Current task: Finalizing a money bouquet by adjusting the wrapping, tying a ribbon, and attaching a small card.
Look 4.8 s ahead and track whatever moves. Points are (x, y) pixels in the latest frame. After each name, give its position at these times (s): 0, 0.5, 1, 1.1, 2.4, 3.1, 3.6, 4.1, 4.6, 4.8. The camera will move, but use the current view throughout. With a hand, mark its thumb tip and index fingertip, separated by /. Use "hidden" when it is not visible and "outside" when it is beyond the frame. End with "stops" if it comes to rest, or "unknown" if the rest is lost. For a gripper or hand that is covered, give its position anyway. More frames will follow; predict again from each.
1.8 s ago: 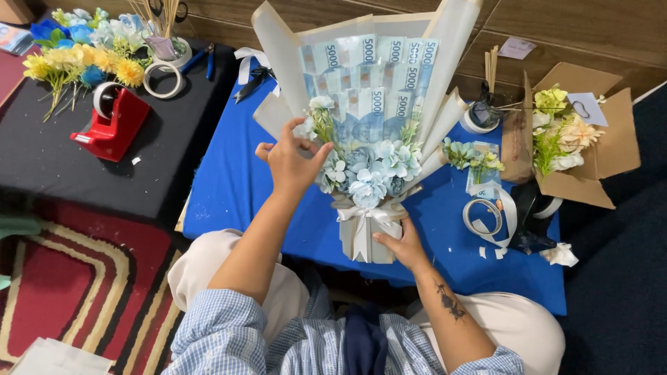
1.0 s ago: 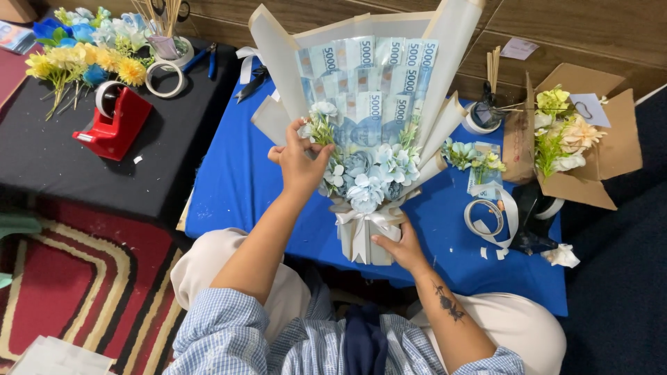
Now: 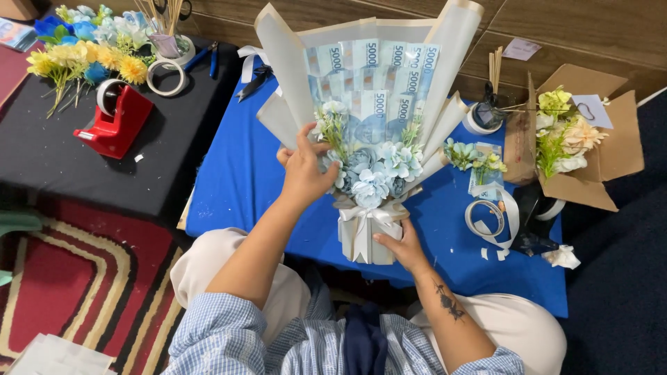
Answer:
money bouquet with blue flowers: (369, 136) (374, 135) (371, 135) (371, 134) (363, 137) (360, 137) (369, 134) (380, 131) stops
left hand: (334, 167)/(315, 127) (342, 161)/(331, 130) (339, 157)/(340, 143) (314, 136)/(312, 114) (311, 135)/(314, 106) (323, 143)/(322, 115) (333, 160)/(335, 148) (345, 172)/(342, 176) (340, 165)/(343, 163) (342, 176)/(344, 161)

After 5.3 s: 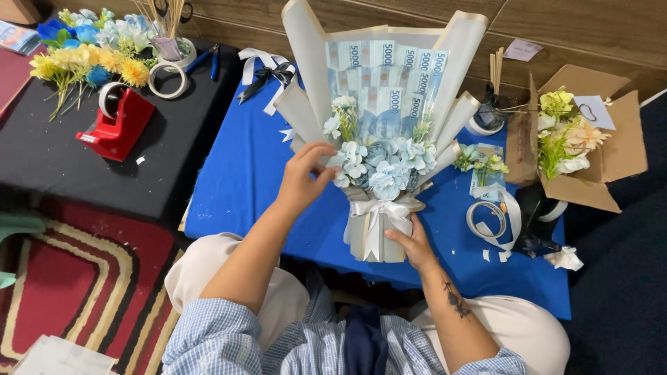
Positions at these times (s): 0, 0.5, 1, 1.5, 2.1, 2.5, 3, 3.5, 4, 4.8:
money bouquet with blue flowers: (384, 131) (382, 133) (382, 131) (376, 135) stops
left hand: (335, 168)/(336, 152) (339, 182)/(342, 162) (342, 175)/(337, 147) (341, 188)/(346, 159) (330, 166)/(338, 163) (338, 194)/(345, 160) (330, 159)/(333, 155) (340, 191)/(344, 161) (331, 184)/(346, 166) (333, 179)/(328, 177)

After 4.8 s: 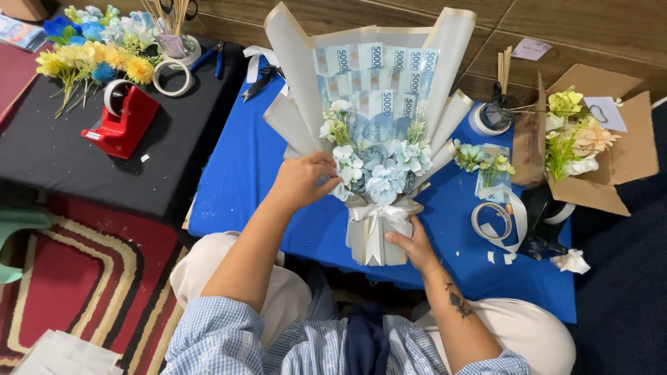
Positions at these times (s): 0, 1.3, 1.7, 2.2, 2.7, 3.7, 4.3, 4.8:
money bouquet with blue flowers: (377, 135) (373, 136) (368, 138) (418, 124) (403, 128) (417, 152) stops
left hand: (338, 179)/(332, 177) (321, 150)/(321, 140) (318, 145)/(318, 140) (357, 196)/(346, 158) (390, 214)/(371, 172) (368, 221)/(366, 184) (366, 220)/(360, 183) (367, 218)/(360, 178)
right hand: (385, 234)/(396, 210) (383, 237)/(394, 211) (382, 239)/(392, 214) (399, 225)/(414, 201) (390, 231)/(403, 206) (429, 209)/(431, 209) (428, 214)/(424, 190) (418, 218)/(418, 211)

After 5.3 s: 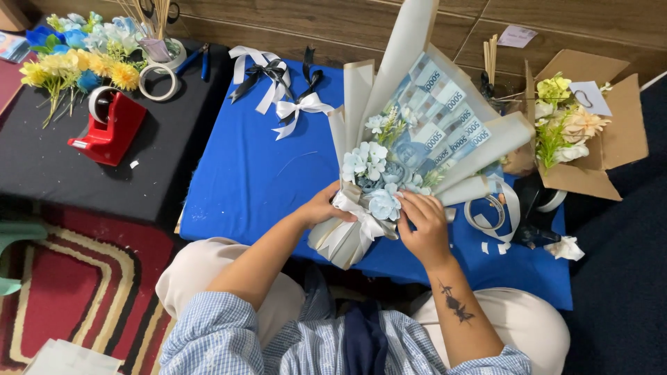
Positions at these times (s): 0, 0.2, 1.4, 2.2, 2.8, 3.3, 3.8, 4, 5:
money bouquet with blue flowers: (405, 155) (405, 156) (304, 120) (347, 120) (367, 136) (379, 140) (380, 140) (382, 142) (391, 146)
small pale pink card: hidden hidden (368, 143) (399, 164) (436, 190) (430, 193) (440, 195) (436, 197) (480, 187)
left hand: (360, 220)/(354, 179) (360, 220)/(352, 180) (314, 181)/(297, 163) (335, 197)/(321, 171) (361, 204)/(345, 186) (364, 210)/(350, 188) (365, 215)/(352, 189) (365, 215)/(353, 189) (373, 217)/(360, 188)
right hand: (403, 208)/(395, 197) (402, 208)/(396, 205) (424, 202)/(432, 204) (406, 154)/(410, 144) (437, 191)/(439, 193) (436, 191)/(436, 189) (436, 190)/(435, 196) (434, 193)/(432, 202) (481, 183)/(481, 189)

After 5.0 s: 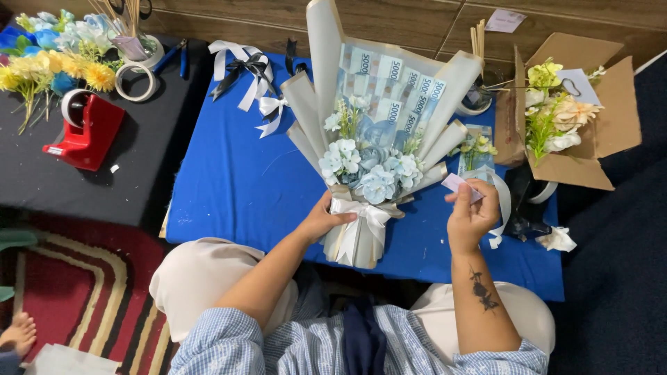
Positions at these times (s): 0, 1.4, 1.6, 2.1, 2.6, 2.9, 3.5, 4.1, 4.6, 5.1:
money bouquet with blue flowers: (375, 143) (358, 128) (359, 127) (367, 131) (367, 132) (370, 133) (384, 138) (384, 138) (408, 145) (405, 145)
small pale pink card: (461, 187) (377, 222) (373, 237) (372, 247) (374, 242) (371, 224) (380, 201) (381, 210) (420, 180) (397, 187)
left hand: (359, 216)/(346, 186) (358, 204)/(340, 180) (357, 204)/(338, 179) (364, 213)/(341, 178) (363, 209)/(340, 178) (362, 208)/(341, 179) (368, 215)/(348, 181) (369, 215)/(348, 181) (371, 226)/(357, 186) (369, 227)/(356, 186)
right hand: (465, 180)/(466, 186) (384, 219)/(381, 205) (379, 235)/(367, 203) (380, 244)/(370, 200) (380, 237)/(371, 198) (378, 225)/(378, 212) (390, 202)/(393, 198) (386, 208)/(384, 210) (426, 178)/(432, 177) (411, 180)/(402, 179)

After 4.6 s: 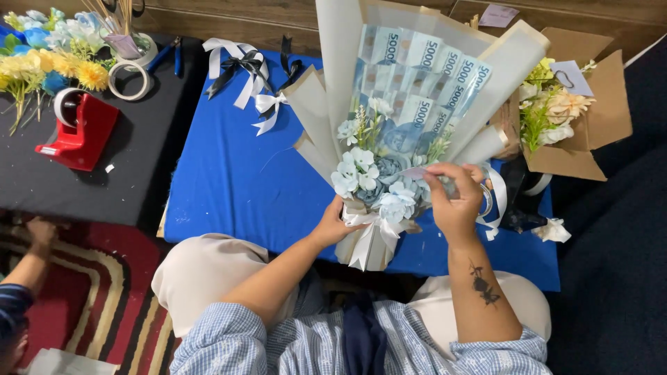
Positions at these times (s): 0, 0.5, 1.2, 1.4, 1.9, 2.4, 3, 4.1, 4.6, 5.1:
money bouquet with blue flowers: (403, 141) (401, 141) (399, 140) (399, 140) (399, 142) (373, 131) (357, 139) (358, 157) stops
small pale pink card: (417, 173) (394, 180) (391, 181) (389, 181) (433, 164) (444, 139) (447, 131) (443, 139) (419, 144) (410, 148)
left hand: (368, 222)/(353, 182) (366, 223)/(352, 183) (367, 223)/(353, 184) (367, 223)/(353, 184) (366, 224)/(352, 184) (359, 213)/(339, 179) (355, 209)/(335, 186) (320, 168)/(287, 148) (335, 152)/(321, 152) (329, 154)/(312, 138)
right hand: (422, 173)/(428, 171) (407, 174)/(399, 173) (403, 180)/(397, 173) (402, 179)/(396, 172) (444, 160)/(444, 158) (447, 136)/(453, 130) (449, 132)/(462, 115) (447, 139)/(454, 131) (421, 144)/(426, 137) (411, 148)/(417, 141)

